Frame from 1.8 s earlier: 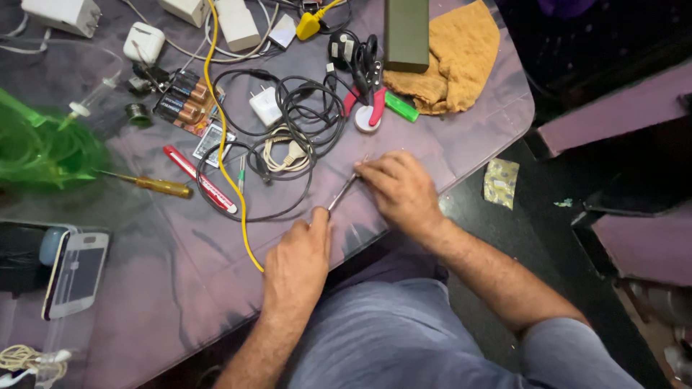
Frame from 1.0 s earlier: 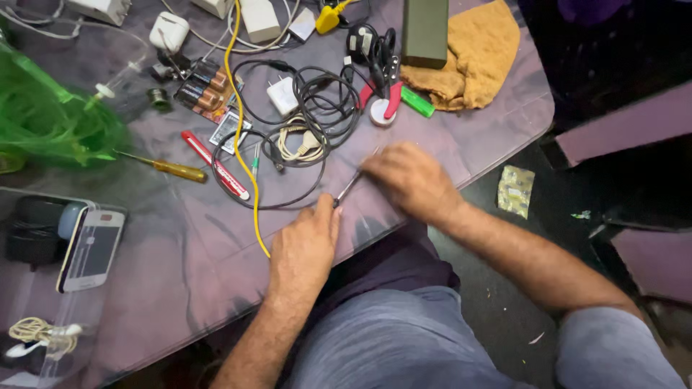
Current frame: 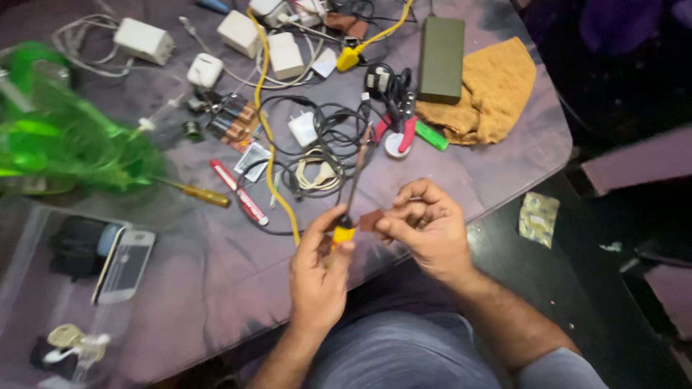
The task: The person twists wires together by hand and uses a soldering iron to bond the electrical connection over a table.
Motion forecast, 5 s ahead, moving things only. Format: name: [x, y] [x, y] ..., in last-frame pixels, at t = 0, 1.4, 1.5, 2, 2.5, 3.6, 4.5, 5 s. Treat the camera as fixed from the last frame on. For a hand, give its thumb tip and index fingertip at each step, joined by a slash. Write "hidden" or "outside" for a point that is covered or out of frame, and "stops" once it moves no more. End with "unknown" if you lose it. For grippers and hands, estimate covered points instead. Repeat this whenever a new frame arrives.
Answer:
yellow-handled soldering iron: [345, 224] [318, 207] [310, 208] [318, 197] [279, 214] [254, 220] [276, 218] [262, 214]
small reddish-brown sandpaper piece: [370, 220] [229, 236] [232, 234] [237, 232] [232, 230] [238, 230] stops
left hand: [352, 237]/[342, 208] [237, 238]/[225, 231] [241, 242]/[226, 231] [246, 237]/[231, 236] [230, 231]/[214, 215] [255, 238]/[222, 224] stops
right hand: [391, 222]/[401, 204] [331, 218]/[318, 199] [324, 217]/[309, 201] [325, 211]/[312, 191] [302, 219]/[281, 208] [293, 217]/[246, 211] [318, 212]/[276, 207] [306, 211]/[262, 204]

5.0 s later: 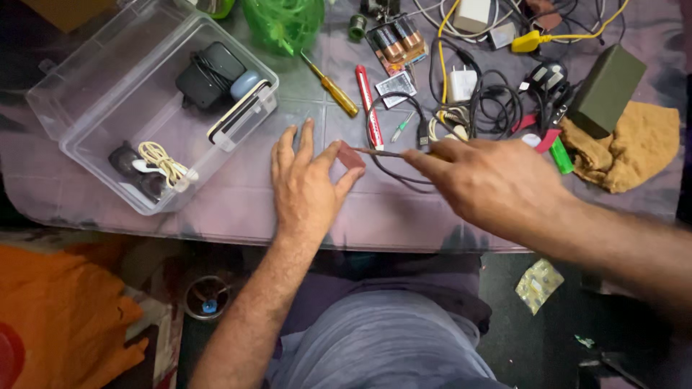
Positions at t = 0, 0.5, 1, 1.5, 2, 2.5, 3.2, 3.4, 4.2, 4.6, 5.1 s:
yellow-handled soldering iron: [402, 156] [397, 158] [390, 162] [401, 182] [391, 158] [383, 158] [393, 154] [393, 168] [405, 164] [506, 192] [501, 208]
small reddish-brown sandpaper piece: [350, 157] [350, 154] [346, 153] [346, 150] [350, 150] [342, 143] stops
left hand: [360, 175]/[338, 143] [360, 169]/[343, 149] [355, 173]/[336, 138] [357, 171]/[336, 133] [358, 169]/[343, 137] [356, 161]/[339, 130] stops
right hand: [453, 175]/[406, 146] [436, 180]/[400, 151] [423, 184]/[394, 158] [435, 202]/[404, 178] [428, 183]/[401, 153] [411, 188]/[390, 154] [427, 176]/[402, 151] [426, 191]/[391, 164] [442, 183]/[415, 158] [523, 178]/[491, 182] [519, 195]/[496, 208]

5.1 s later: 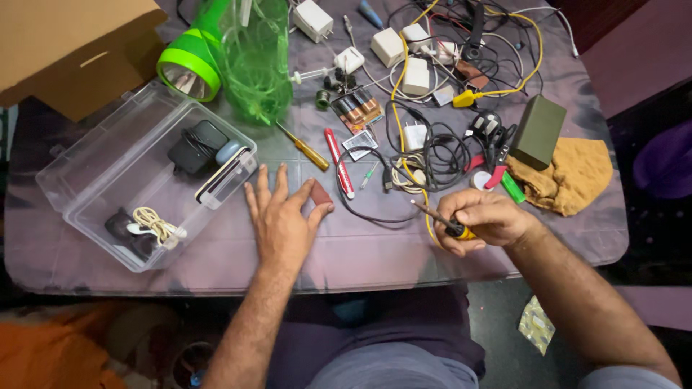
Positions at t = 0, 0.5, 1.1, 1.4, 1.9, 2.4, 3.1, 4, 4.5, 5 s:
yellow-handled soldering iron: [454, 228] [380, 190] [370, 201] [364, 194] [368, 209] [361, 202] [367, 195] [381, 212] [389, 213] [418, 213]
right hand: [465, 215]/[451, 229] [396, 205]/[387, 190] [393, 211]/[377, 201] [381, 205]/[368, 194] [397, 227]/[373, 207] [391, 224]/[367, 196] [386, 198]/[376, 191] [383, 216]/[374, 199] [390, 203]/[388, 208] [426, 223]/[421, 206]

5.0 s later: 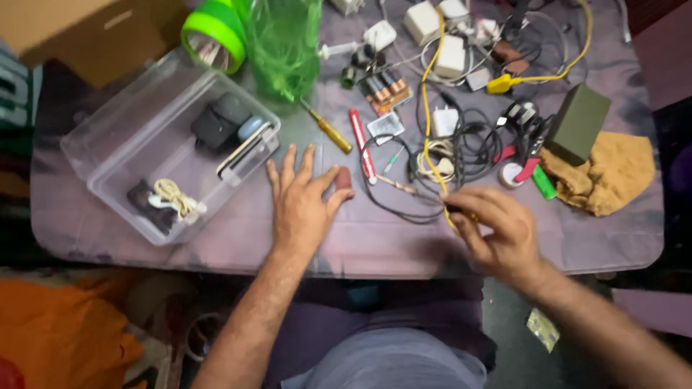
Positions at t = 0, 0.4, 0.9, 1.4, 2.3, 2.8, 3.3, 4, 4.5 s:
yellow-handled soldering iron: [446, 203] [432, 234] [401, 265] [406, 267] [483, 232] [461, 219] [439, 206] [426, 196] [428, 200]
small reddish-brown sandpaper piece: [343, 179] [342, 189] [344, 185] [405, 194] [538, 212] [529, 171] [484, 184] [439, 186] [446, 187]
left hand: [352, 195]/[336, 169] [398, 230]/[392, 199] [392, 245]/[407, 234] [409, 257]/[424, 257] [480, 235]/[487, 237] [473, 220]/[471, 218] [450, 201]/[450, 202] [440, 193]/[432, 201] [443, 195]/[437, 199]
right hand: [453, 214]/[449, 196] [425, 243]/[435, 223] [349, 200]/[345, 168] [335, 198]/[332, 178] [533, 231]/[548, 223] [541, 165]/[532, 167] [498, 189]/[486, 181] [445, 182]/[437, 188] [451, 190]/[449, 172]

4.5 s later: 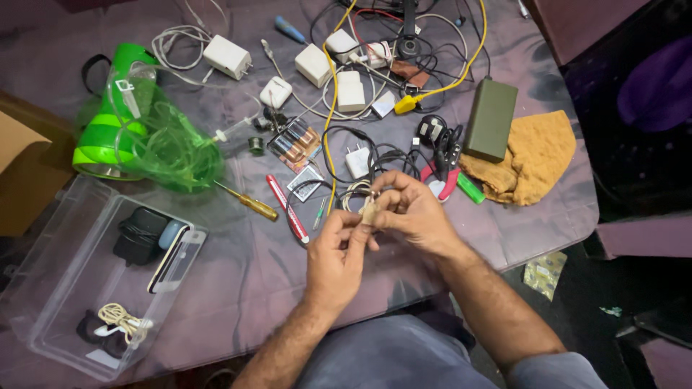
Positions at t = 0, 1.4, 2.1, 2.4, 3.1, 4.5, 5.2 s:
yellow-handled soldering iron: [355, 231] [329, 274] [324, 273] [325, 270] [326, 278] [329, 281] [332, 281]
small reddish-brown sandpaper piece: [369, 214] [370, 178] [363, 183] [370, 192] [369, 190] [359, 209] [358, 203]
left hand: [366, 224]/[365, 226] [347, 216]/[351, 219] [343, 217]/[349, 226] [344, 213]/[350, 223] [345, 217]/[353, 226] [355, 216]/[357, 216] [357, 217]/[361, 217]
right hand: [376, 214]/[371, 193] [366, 184]/[370, 196] [364, 193]/[371, 206] [366, 180]/[377, 195] [367, 181]/[384, 196] [364, 205]/[370, 206] [365, 195]/[381, 201]

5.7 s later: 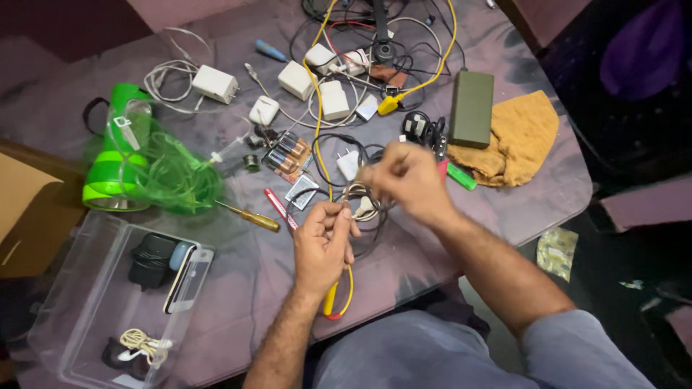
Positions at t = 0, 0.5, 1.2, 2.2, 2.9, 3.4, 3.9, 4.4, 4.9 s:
small reddish-brown sandpaper piece: [363, 174] [364, 163] [352, 186] [339, 201] [337, 195] [336, 206] [330, 202] [333, 174] [340, 190]
left hand: [347, 214]/[350, 215] [350, 215]/[351, 215] [342, 215]/[350, 214] [339, 211]/[350, 210] [334, 213]/[340, 220] [334, 214]/[343, 213] [329, 206]/[340, 207] [334, 209]/[339, 208] [339, 210]/[345, 190]
right hand: [360, 173]/[380, 177] [362, 169]/[378, 178] [353, 179]/[373, 183] [341, 195]/[357, 197] [337, 193]/[355, 196] [335, 197]/[352, 202] [328, 196]/[348, 202] [337, 169]/[351, 177] [342, 188]/[344, 176]

